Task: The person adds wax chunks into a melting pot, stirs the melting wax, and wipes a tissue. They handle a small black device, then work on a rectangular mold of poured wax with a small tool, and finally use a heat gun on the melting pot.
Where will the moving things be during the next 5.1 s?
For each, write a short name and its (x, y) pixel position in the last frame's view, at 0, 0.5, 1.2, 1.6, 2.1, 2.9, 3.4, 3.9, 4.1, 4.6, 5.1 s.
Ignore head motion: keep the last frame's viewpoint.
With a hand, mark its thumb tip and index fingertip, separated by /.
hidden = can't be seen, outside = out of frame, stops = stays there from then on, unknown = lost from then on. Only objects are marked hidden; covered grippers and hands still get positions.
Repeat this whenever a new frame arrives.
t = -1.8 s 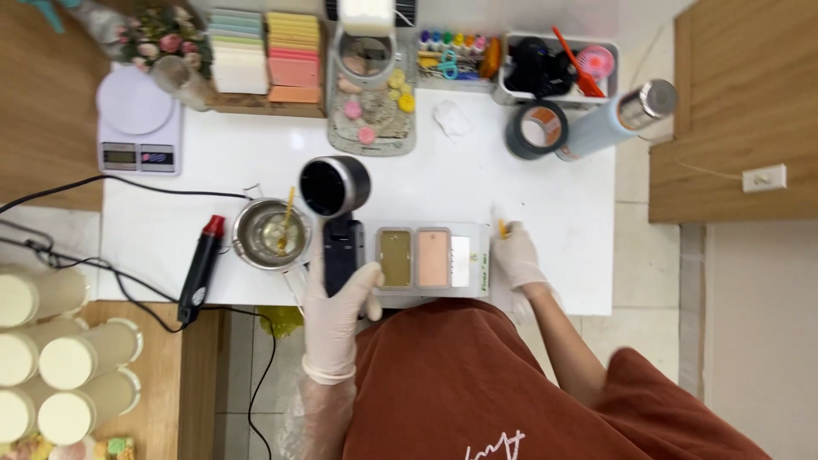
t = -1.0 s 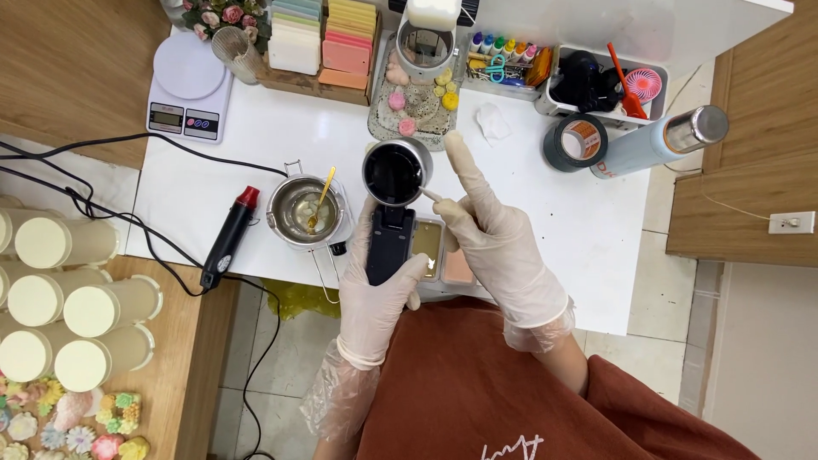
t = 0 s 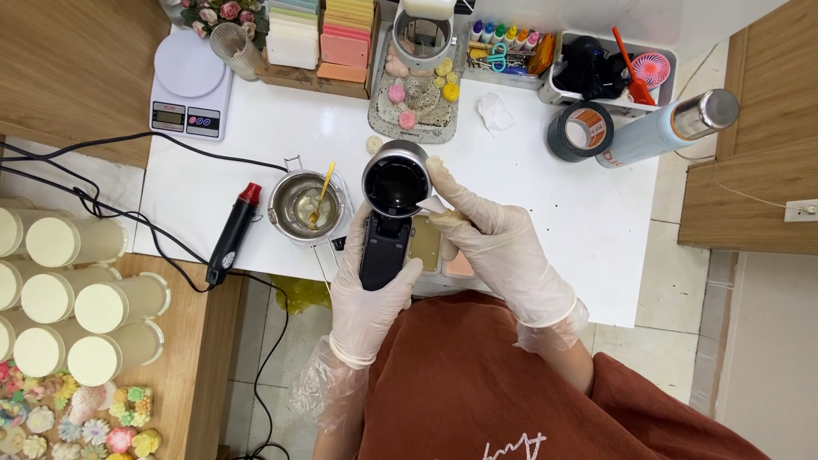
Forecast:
black handheld mini fan: (391, 216) (392, 217) (397, 217) (403, 213) (408, 221) (418, 224) (415, 220) (419, 223) (417, 222) (451, 200) (509, 153)
small yellow-handled spatula: (447, 212) (447, 208) (449, 202) (452, 208) (461, 197) (467, 198) (463, 196) (470, 196) (474, 208) (585, 176) (681, 201)
left hand: (417, 264)/(373, 198) (417, 263)/(374, 200) (424, 267)/(382, 200) (429, 261)/(384, 196) (431, 264)/(385, 204) (440, 273)/(402, 206) (438, 277)/(410, 208) (436, 277)/(408, 207) (431, 276)/(404, 204) (452, 249)/(437, 184) (508, 183)/(492, 169)
right hand: (435, 219)/(433, 174) (435, 217)/(432, 177) (438, 214)/(438, 173) (441, 227)/(447, 173) (447, 215)/(453, 166) (450, 221)/(457, 165) (445, 221)/(453, 164) (459, 221)/(463, 164) (462, 231)/(464, 175) (571, 182)/(590, 143) (669, 194)/(691, 165)

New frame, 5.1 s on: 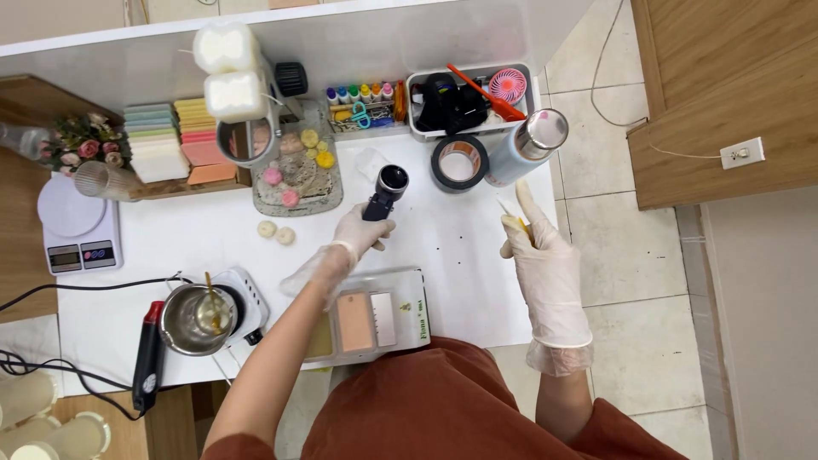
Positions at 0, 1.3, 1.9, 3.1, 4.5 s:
black handheld mini fan: (385, 194) (400, 171) stops
small yellow-handled spatula: (518, 222) (415, 227) (373, 235) (109, 173) (359, 257)
gray rectangular mold with peach wax: (354, 322) (354, 322) (354, 322) (354, 322) (353, 296)
left hand: (391, 224)/(380, 210) (380, 199)/(361, 188) (346, 157)/(346, 148) (121, 176)/(52, 153) (106, 181)/(27, 154)
right hand: (502, 220)/(520, 184) (407, 240)/(402, 221) (359, 243)/(356, 225) (105, 177)/(115, 175) (332, 278)/(357, 267)

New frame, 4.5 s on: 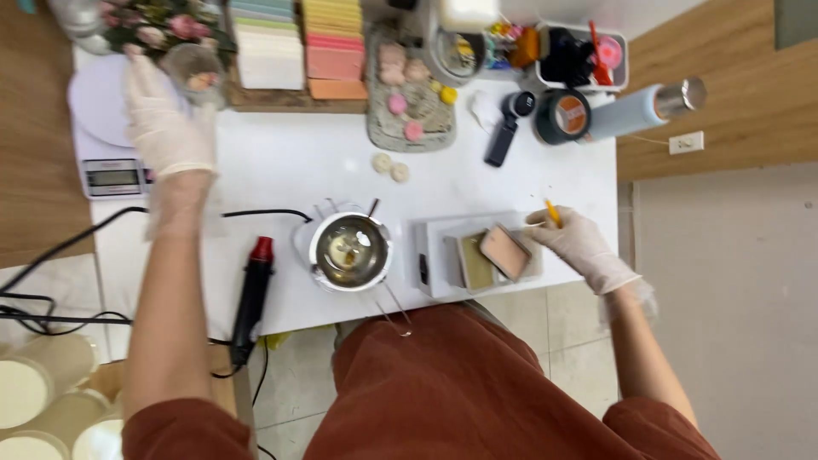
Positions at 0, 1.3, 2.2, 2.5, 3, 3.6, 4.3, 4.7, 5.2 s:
small yellow-handled spatula: (552, 212) (541, 256) (621, 244) (620, 249) (639, 268) (572, 275) (527, 257) (520, 264) (525, 289)
gray rectangular mold with peach wax: (505, 252) (511, 257) (572, 259) (565, 263) (570, 282) (450, 344) (432, 344) stops
left hand: (215, 108)/(130, 55) (352, 268)/(300, 249) (409, 276)/(364, 244) (491, 294)/(445, 247) (527, 292)/(492, 251) (441, 307)/(495, 284) (422, 304)/(481, 288) (422, 301)/(482, 286) (421, 307)/(477, 290)
right hand: (524, 231)/(533, 222) (527, 279)/(542, 265) (629, 277)/(570, 241) (625, 284)/(563, 246) (629, 308)/(568, 267) (578, 289)/(555, 306) (532, 265)/(522, 247) (546, 269)/(521, 246) (543, 290)/(523, 276)

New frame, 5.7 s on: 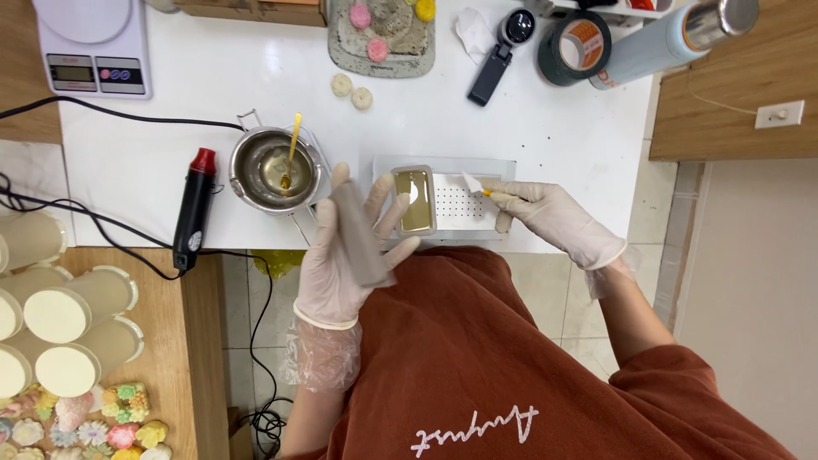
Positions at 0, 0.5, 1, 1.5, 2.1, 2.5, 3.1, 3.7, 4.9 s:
small yellow-handled spatula: (486, 193) (476, 175) (362, 129) (320, 145) (318, 129) (320, 130) (303, 209) (309, 200) (306, 192)
gray rectangular mold with peach wax: (359, 235) (389, 211) (231, 255) (255, 250) (259, 241) (265, 244) (271, 237) (288, 241) (279, 228)
left hand: (323, 206)/(345, 168) (325, 171)/(362, 121) (168, 239)/(194, 189) (210, 231)/(238, 195) (219, 220)/(244, 187) (228, 223)/(250, 192) (233, 218)/(257, 187) (252, 213)/(277, 184) (239, 200)/(282, 181)
right hand: (494, 198)/(479, 194) (482, 188)/(463, 161) (382, 147)/(357, 121) (337, 144)/(308, 139) (330, 130)/(318, 123) (336, 128)/(323, 123) (351, 204)/(296, 202) (361, 197)/(300, 189) (349, 187)/(297, 178)

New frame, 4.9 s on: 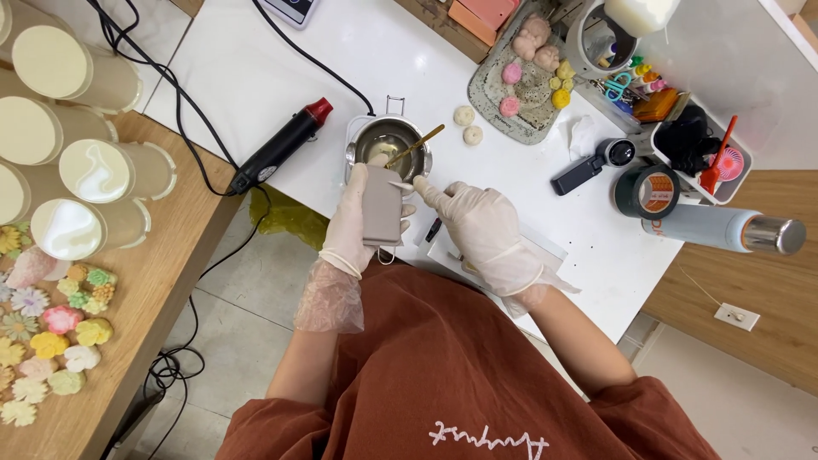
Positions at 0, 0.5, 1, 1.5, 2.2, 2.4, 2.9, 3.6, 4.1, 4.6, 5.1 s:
small yellow-handled spatula: (414, 188) (412, 207) (422, 183) (425, 203) (574, 160) (642, 217) (697, 314) (461, 219) (391, 172) (400, 186) (581, 264)
gray rectangular mold with peach wax: (381, 206) (376, 201) (375, 201) (369, 199) (496, 228) (542, 277) (536, 259) stops
left hand: (355, 163)/(388, 165) (350, 163)/(381, 157) (352, 163)/(385, 160) (348, 157)/(383, 154) (506, 248)/(525, 184) (554, 298)/(584, 246) (560, 283)/(569, 236) (358, 226)/(341, 221) (366, 197)/(393, 227) (359, 195)/(384, 226) (351, 199)/(375, 225)
right hand: (452, 204)/(415, 173) (453, 217)/(411, 190) (447, 203)/(423, 177) (461, 224)/(423, 188) (584, 172)/(572, 153) (659, 224)/(626, 206) (706, 314)/(672, 303) (467, 234)/(458, 201) (415, 197)/(397, 164) (420, 212)/(402, 179) (547, 261)/(568, 249)

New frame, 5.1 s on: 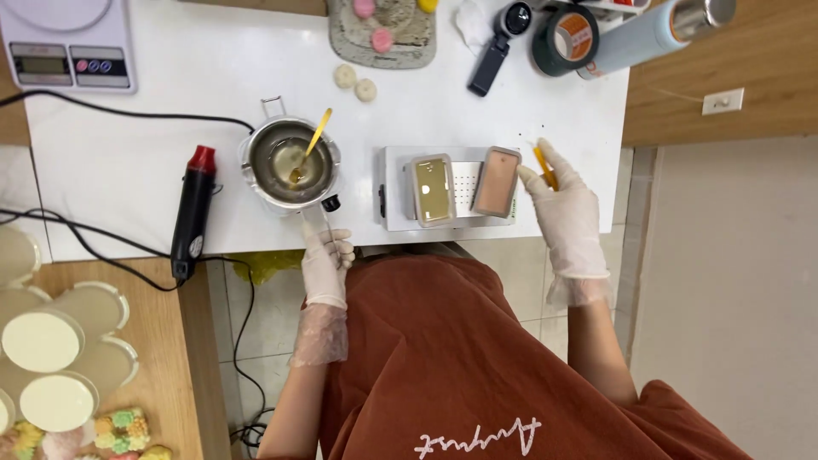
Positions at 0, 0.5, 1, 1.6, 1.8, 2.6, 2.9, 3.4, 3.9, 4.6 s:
small yellow-handled spatula: (543, 164) (525, 144) (485, 167) (480, 166) (480, 171) (482, 198) (477, 196) (446, 157) (455, 179) (424, 163)
gray rectangular mold with peach wax: (496, 181) (511, 185) (549, 196) (549, 196) (549, 196) (549, 196) (549, 196) (549, 196) (549, 196) hidden
left hand: (307, 227)/(344, 236) (278, 249)/(274, 250) (459, 244)/(398, 188) (461, 233)/(408, 184) (459, 233)/(407, 184) (460, 231)/(407, 185) (459, 232)/(406, 186) (455, 231)/(405, 190) (453, 230)/(402, 191) (371, 238)/(344, 219)
right hand: (511, 181)/(525, 156) (525, 155)/(520, 145) (502, 174)/(487, 152) (501, 167)/(480, 151) (502, 169)/(478, 157) (495, 208)/(478, 192) (495, 204)/(465, 190) (468, 154)/(445, 142) (481, 175)/(458, 164) (441, 184)/(416, 166)

